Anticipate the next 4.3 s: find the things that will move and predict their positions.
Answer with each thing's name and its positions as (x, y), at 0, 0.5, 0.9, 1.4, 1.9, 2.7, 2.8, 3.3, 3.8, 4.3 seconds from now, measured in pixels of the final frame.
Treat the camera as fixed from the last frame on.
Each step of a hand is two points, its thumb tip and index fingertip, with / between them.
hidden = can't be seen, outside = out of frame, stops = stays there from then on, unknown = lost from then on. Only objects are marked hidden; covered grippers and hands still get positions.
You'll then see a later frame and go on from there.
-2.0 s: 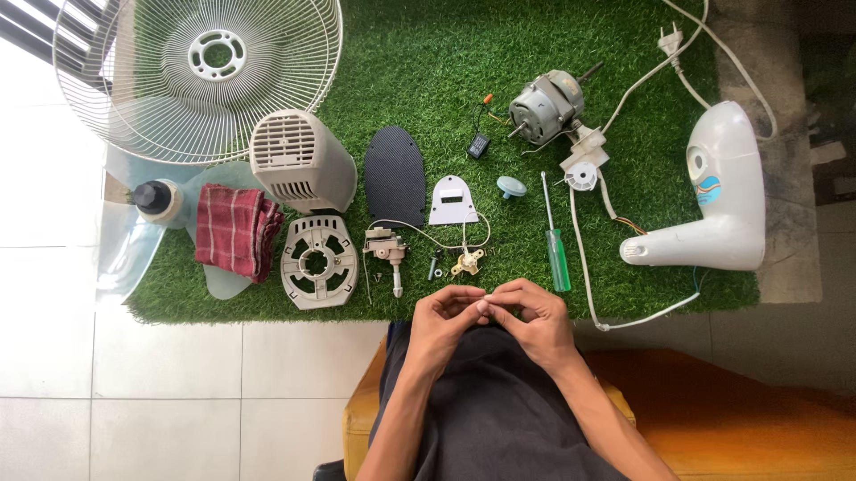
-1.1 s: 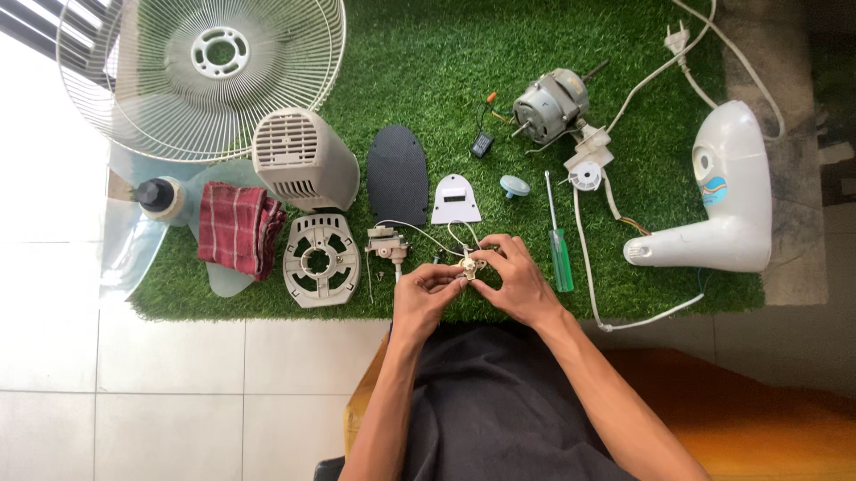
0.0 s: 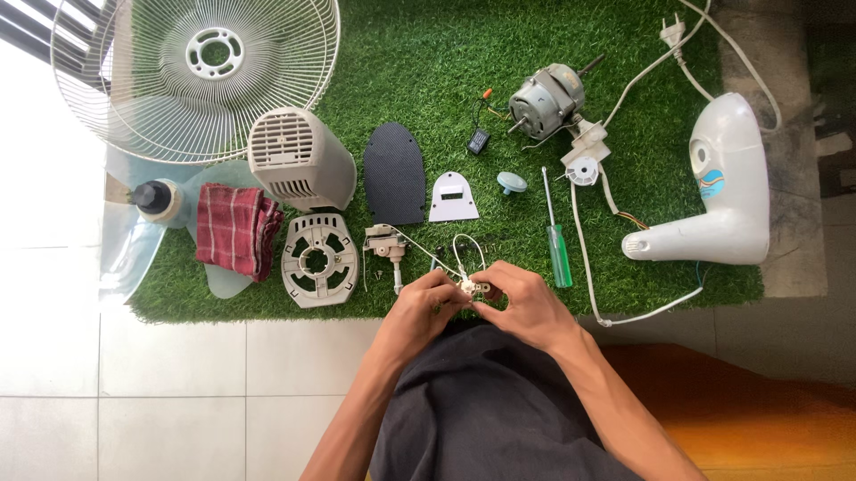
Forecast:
small cream plastic switch part with white pull cord: (475, 287) (478, 295) (476, 298) (476, 302) (480, 303) (472, 320) (471, 327) (468, 344) (466, 360) (468, 352)
left hand: (464, 303)/(467, 297) (466, 311)/(464, 301) (463, 309)/(460, 306) (463, 316)/(461, 310) (465, 317)/(470, 304) (458, 330)/(459, 322) (455, 338)/(457, 331) (457, 357)/(457, 352) (459, 372)/(460, 368) (460, 363)/(458, 357)
right hand: (475, 305)/(472, 280) (476, 313)/(470, 285) (474, 317)/(465, 288) (475, 322)/(465, 291) (478, 320)/(469, 293) (473, 340)/(462, 310) (471, 347)/(459, 317) (469, 362)/(457, 337) (472, 376)/(457, 351) (470, 368)/(460, 340)

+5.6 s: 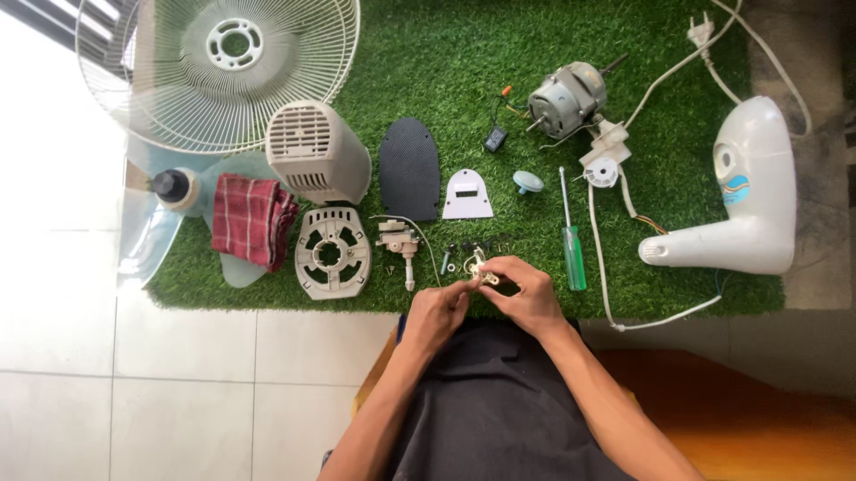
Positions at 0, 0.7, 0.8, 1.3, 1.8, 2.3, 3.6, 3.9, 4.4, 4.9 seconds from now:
small cream plastic switch part with white pull cord: (484, 274) (476, 271) (476, 271) (475, 272) (477, 273) (482, 282) (492, 289) stops
left hand: (467, 295)/(475, 280) (472, 295)/(480, 282) (473, 296)/(481, 283) (470, 297)/(480, 282) (469, 296)/(482, 282) (485, 309)/(492, 295) (491, 313)/(476, 290) (491, 313)/(478, 292) (490, 311)/(475, 298) (487, 303)/(467, 289)
right hand: (482, 289)/(482, 267) (485, 273)/(491, 269) (484, 269)/(490, 262) (487, 278)/(491, 273) (490, 278)/(491, 275) (496, 283)/(496, 282) (505, 292)/(519, 285) (504, 294)/(518, 288) (499, 299)/(516, 295) (499, 295)/(513, 294)

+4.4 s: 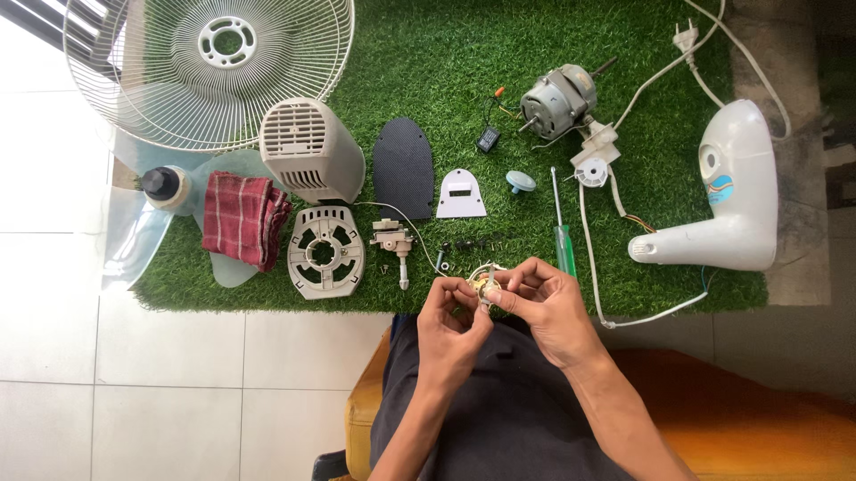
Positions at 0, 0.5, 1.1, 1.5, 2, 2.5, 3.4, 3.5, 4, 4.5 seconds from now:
small cream plastic switch part with white pull cord: (484, 289) (484, 284) (487, 286) (486, 290) (482, 290) (481, 295) (489, 320) stops
left hand: (487, 305)/(472, 293) (484, 298)/(464, 285) (479, 306)/(483, 288) (470, 297)/(477, 285) (483, 292)/(484, 273) (477, 296)/(476, 282) (495, 326)/(489, 307) stops
right hand: (496, 294)/(512, 290) (496, 290)/(509, 289) (503, 291)/(519, 288) (500, 294)/(517, 293) (493, 300)/(513, 298) (499, 299)/(499, 282) (501, 324)/(504, 294) stops

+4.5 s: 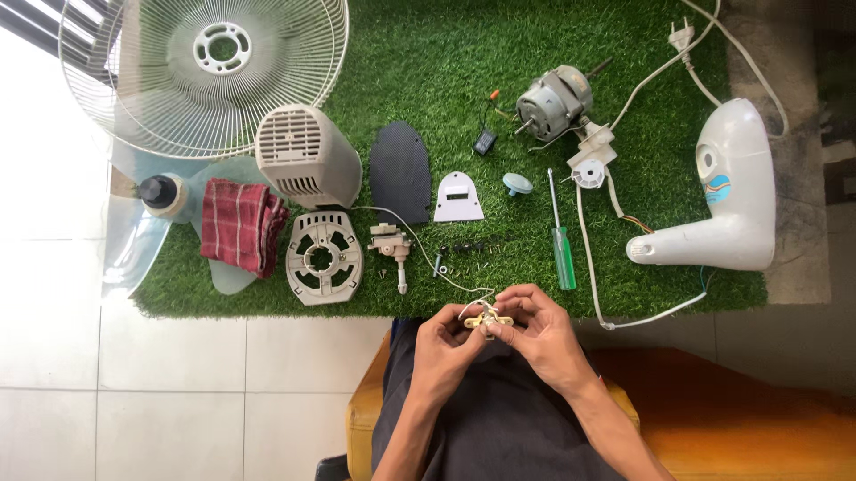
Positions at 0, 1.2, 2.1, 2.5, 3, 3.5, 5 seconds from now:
small cream plastic switch part with white pull cord: (488, 321) (505, 326) (488, 315) (463, 293) (477, 266) (485, 279) (521, 261)
white plastic fan base housing: (730, 207) (730, 207) (628, 195) (532, 213) (519, 213) stops
round yellow switch plate with wires: hidden hidden (608, 194) (608, 194) (608, 194) (582, 194) (613, 247)
left hand: (485, 327)/(483, 311) (506, 326)/(507, 318) (487, 314)/(485, 306) (462, 297)/(460, 286) (471, 268)/(468, 259) (479, 282)/(476, 273) (519, 264)/(515, 251)
right hand: (493, 329)/(496, 302) (527, 332)/(528, 311) (631, 240)/(642, 214) (536, 274)/(529, 259) (604, 231)/(601, 229) (591, 204)/(585, 185) (630, 235)/(623, 230)

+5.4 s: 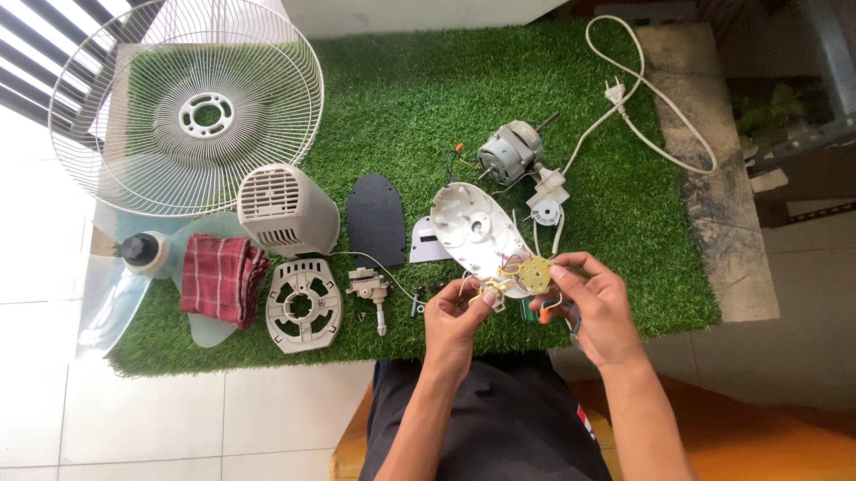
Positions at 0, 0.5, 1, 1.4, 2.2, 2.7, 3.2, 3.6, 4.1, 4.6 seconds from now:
round yellow switch plate with wires: (534, 274) (521, 283) (524, 284) (524, 282) (522, 283) (524, 282) (526, 280) (520, 283) (503, 295) (506, 300)
left hand: (490, 296)/(486, 286) (478, 295)/(475, 288) (480, 299)/(475, 292) (479, 300)/(476, 295) (477, 301)/(474, 296) (479, 300)/(477, 295) (478, 301)/(476, 296) (479, 303)/(477, 299) (487, 306)/(486, 297) (488, 308)/(483, 306)
right hand: (558, 271)/(551, 268) (541, 285)/(536, 279) (543, 286)/(539, 281) (544, 284)/(540, 279) (543, 283)/(535, 280) (544, 282)/(538, 278) (546, 278)/(541, 275) (543, 282)/(537, 277) (525, 300)/(521, 291) (527, 306)/(523, 298)

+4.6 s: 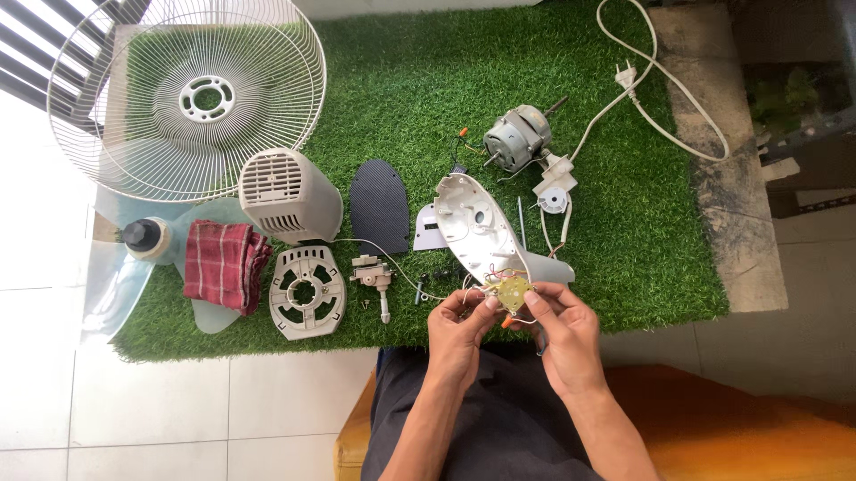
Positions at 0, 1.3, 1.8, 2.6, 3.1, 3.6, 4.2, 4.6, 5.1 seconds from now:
round yellow switch plate with wires: (512, 293) (500, 304) (502, 301) (504, 304) (505, 306) (508, 310) (505, 311) (503, 311) (487, 297)
left hand: (492, 300)/(486, 297) (487, 304)/(488, 303) (496, 303)/(489, 299) (504, 310)/(499, 295) (506, 314)/(509, 292) (508, 315)/(516, 301) (512, 319)/(512, 298) (510, 317)/(513, 301) (490, 300)/(493, 291)
right hand: (532, 298)/(528, 290) (512, 305)/(516, 306) (513, 305)/(519, 308) (521, 306)/(513, 299) (520, 311)/(517, 306) (521, 313)/(522, 308) (522, 314)/(520, 310) (521, 312)/(514, 307) (561, 347)/(545, 350)

